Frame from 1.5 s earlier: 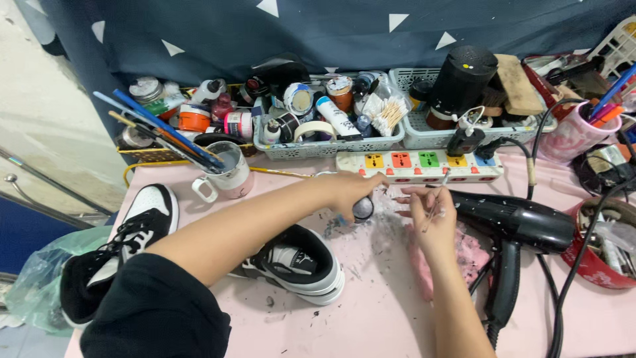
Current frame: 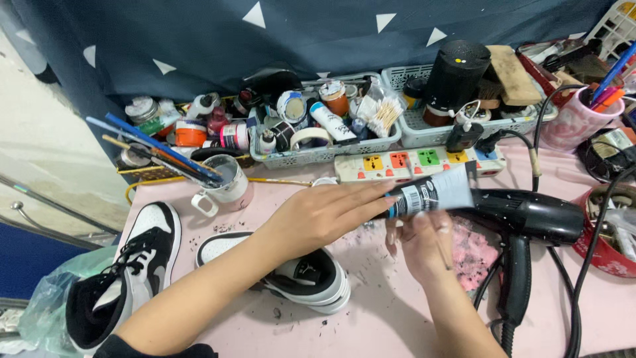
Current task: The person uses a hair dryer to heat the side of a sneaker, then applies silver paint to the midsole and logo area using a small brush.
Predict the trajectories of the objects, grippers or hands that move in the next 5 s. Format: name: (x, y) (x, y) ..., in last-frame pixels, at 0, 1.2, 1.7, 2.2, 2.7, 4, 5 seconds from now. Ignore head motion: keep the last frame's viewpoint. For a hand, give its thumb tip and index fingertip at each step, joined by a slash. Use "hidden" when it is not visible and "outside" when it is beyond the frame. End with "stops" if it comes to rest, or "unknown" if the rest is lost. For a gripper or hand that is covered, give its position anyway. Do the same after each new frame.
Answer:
Mont Marte acrylic paint tube: (432, 195) (398, 193) (396, 197) (392, 194) (387, 195) (410, 189) (396, 191)
black paint tube cap: hidden (348, 207) (352, 213) (343, 203) (342, 203) (323, 196) (325, 201)
thin silver paintbrush: (440, 249) (416, 217) (411, 209) (415, 216) (415, 220) hidden (409, 209)
left hand: (361, 214)/(394, 195) (363, 224)/(362, 197) (351, 194)/(357, 224) (349, 218)/(345, 193) (344, 218)/(341, 198) (320, 190)/(318, 204) (323, 195)/(316, 207)
right hand: (420, 212)/(400, 197) (393, 202)/(394, 172) (390, 211)/(394, 166) (386, 203)/(386, 177) (385, 204)/(384, 178) (392, 198)/(406, 174) (373, 200)/(387, 184)

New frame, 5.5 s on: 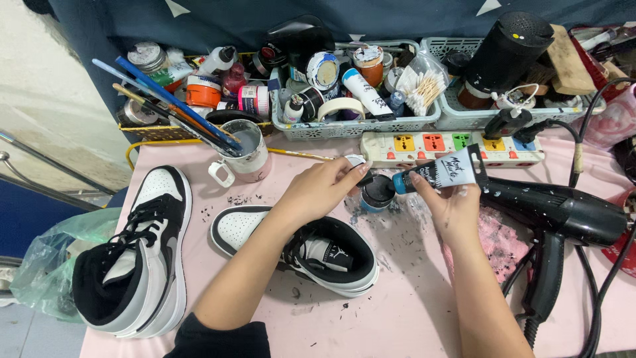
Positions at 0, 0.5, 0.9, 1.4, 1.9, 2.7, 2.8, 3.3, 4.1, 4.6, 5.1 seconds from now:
Mont Marte acrylic paint tube: (439, 173) (461, 172) (453, 175) (454, 196) (479, 288) outside outside (423, 347) outside outside (446, 345)
black paint tube cap: (364, 178) (362, 170) (371, 184) (377, 184) (388, 185) (401, 245) (408, 256) (418, 273) (429, 289) (430, 290) (438, 271)
thin silver paintbrush: (453, 194) (481, 192) (478, 200) (473, 212) (590, 270) (565, 347) (531, 342) (520, 337) (492, 317) (553, 351) (528, 326)
left hand: (365, 172)/(349, 182) (368, 183)/(357, 165) (371, 201)/(369, 173) (379, 204)/(383, 178) (438, 263)/(412, 195) (443, 343)/(419, 265) (444, 351)/(427, 272) (444, 356)/(438, 290) outside/(441, 283) outside/(441, 278) (453, 356)/(464, 281)
right hand: (415, 177)/(430, 164) (453, 167)/(455, 156) (449, 174)/(450, 158) (421, 200)/(457, 174) (428, 276)/(510, 277) (507, 334)/(515, 301) (488, 338)/(483, 306) (461, 350)/(467, 308) (460, 338)/(453, 316) outside/(484, 317) (478, 337)/(474, 306)

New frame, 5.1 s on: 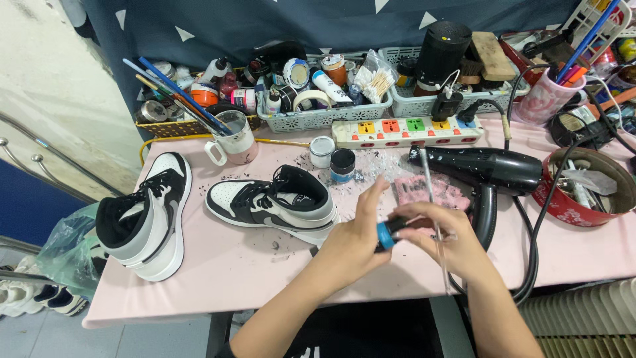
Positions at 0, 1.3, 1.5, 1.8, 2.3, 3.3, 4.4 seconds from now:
black, white and grey high-top sneaker: (275, 205) (275, 205) (275, 205) (275, 205) (292, 205) (274, 169) (305, 211)
Mont Marte acrylic paint tube: (378, 240) (354, 69) (352, 53) (344, 69) stops
black paint tube cap: (399, 226) hidden hidden (357, 57) stops
small blue paint jar with black lid: (342, 165) (342, 165) (342, 165) (342, 165) (341, 160) (359, 197) (359, 197)
thin silver paintbrush: (435, 219) (448, 184) (446, 183) (442, 187) (369, 158) (391, 233) (360, 198)
left hand: (386, 252)/(378, 179) (362, 66)/(355, 42) (362, 69)/(355, 49) (356, 98)/(357, 83) (306, 171)/(311, 156) (237, 154)/(229, 173) (225, 231)/(234, 213)
right hand: (403, 234)/(399, 211) (476, 176)/(445, 176) (472, 174)/(448, 177) (444, 179)/(430, 174) (337, 176)/(357, 145) (374, 223)/(375, 232) (320, 248)/(340, 206)

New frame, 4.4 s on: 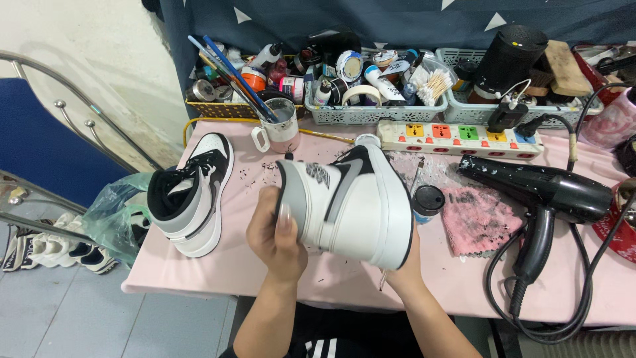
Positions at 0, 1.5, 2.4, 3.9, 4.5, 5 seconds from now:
black, white and grey high-top sneaker: (346, 204) (291, 170) (371, 194) (349, 188) (334, 180) (333, 186)
thin silver paintbrush: (410, 199) (444, 218) (441, 234) (500, 223) (542, 235) (529, 213)
left hand: (285, 215)/(290, 198) (209, 182)/(226, 163) (323, 270)/(295, 207) (269, 202)/(290, 191) (271, 196)/(288, 181) (287, 202)/(297, 187)
right hand: (362, 244)/(388, 205) (423, 204)/(411, 202) (429, 184)/(389, 168) (503, 217)/(506, 213) (529, 223)/(536, 227) (509, 210)/(523, 208)

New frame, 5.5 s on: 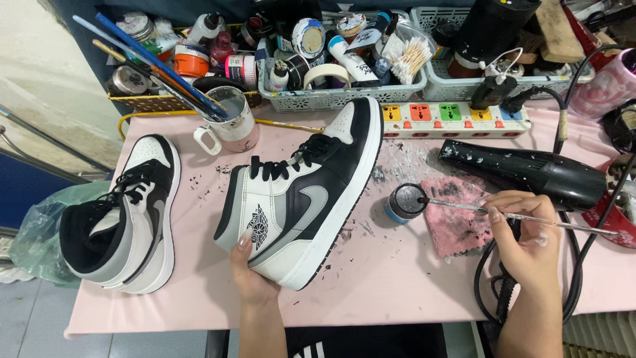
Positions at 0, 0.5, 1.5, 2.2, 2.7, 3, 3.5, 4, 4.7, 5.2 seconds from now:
black, white and grey high-top sneaker: (303, 195) (302, 196) (299, 200) (301, 202) (301, 203) (303, 204) (308, 176) (308, 142) (312, 151) (310, 152)
thin silver paintbrush: (515, 216) (516, 215) (494, 217) (487, 218) (495, 224) (495, 229) (490, 231) (496, 226) (495, 185) (513, 181)
left hand: (244, 239)/(263, 212) (244, 238)/(261, 212) (245, 237)/(258, 211) (245, 237)/(259, 213) (245, 237)/(261, 213) (240, 239)/(263, 215) (225, 214)/(251, 189) (223, 169)/(245, 145) (233, 170)/(256, 153) (230, 174)/(259, 159)
right hand: (492, 212)/(509, 212) (493, 211)/(511, 212) (461, 211)/(471, 210) (457, 218)/(462, 211) (454, 218)/(463, 215) (462, 215)/(472, 218) (459, 218)/(470, 220) (464, 208)/(481, 212) (477, 182)/(491, 178) (541, 194)/(539, 184)

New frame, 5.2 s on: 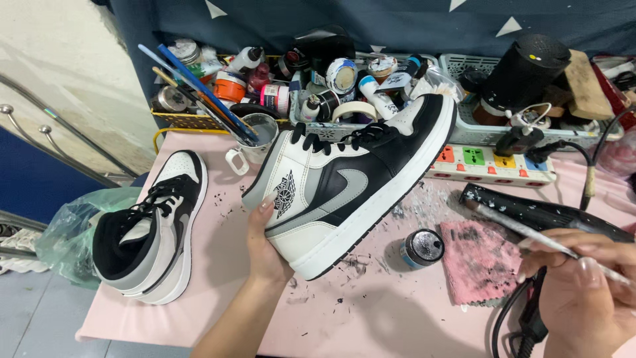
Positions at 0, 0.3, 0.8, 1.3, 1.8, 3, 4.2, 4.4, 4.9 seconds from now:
thin silver paintbrush: (552, 244) (520, 250) (472, 281) (422, 295) (418, 294) (415, 295) (413, 292) (412, 287) (413, 287)
left hand: (265, 201)/(292, 188) (264, 203)/(297, 190) (267, 210)/(296, 196) (267, 216)/(292, 199) (266, 218)/(291, 200) stops
right hand: (582, 262)/(581, 252) (535, 257)/(547, 247) (488, 289)/(481, 285) (451, 306)/(440, 293) (448, 307)/(436, 293) (439, 310)/(430, 294) (434, 300)/(426, 291) (435, 302)/(431, 294) (434, 291)/(429, 287)

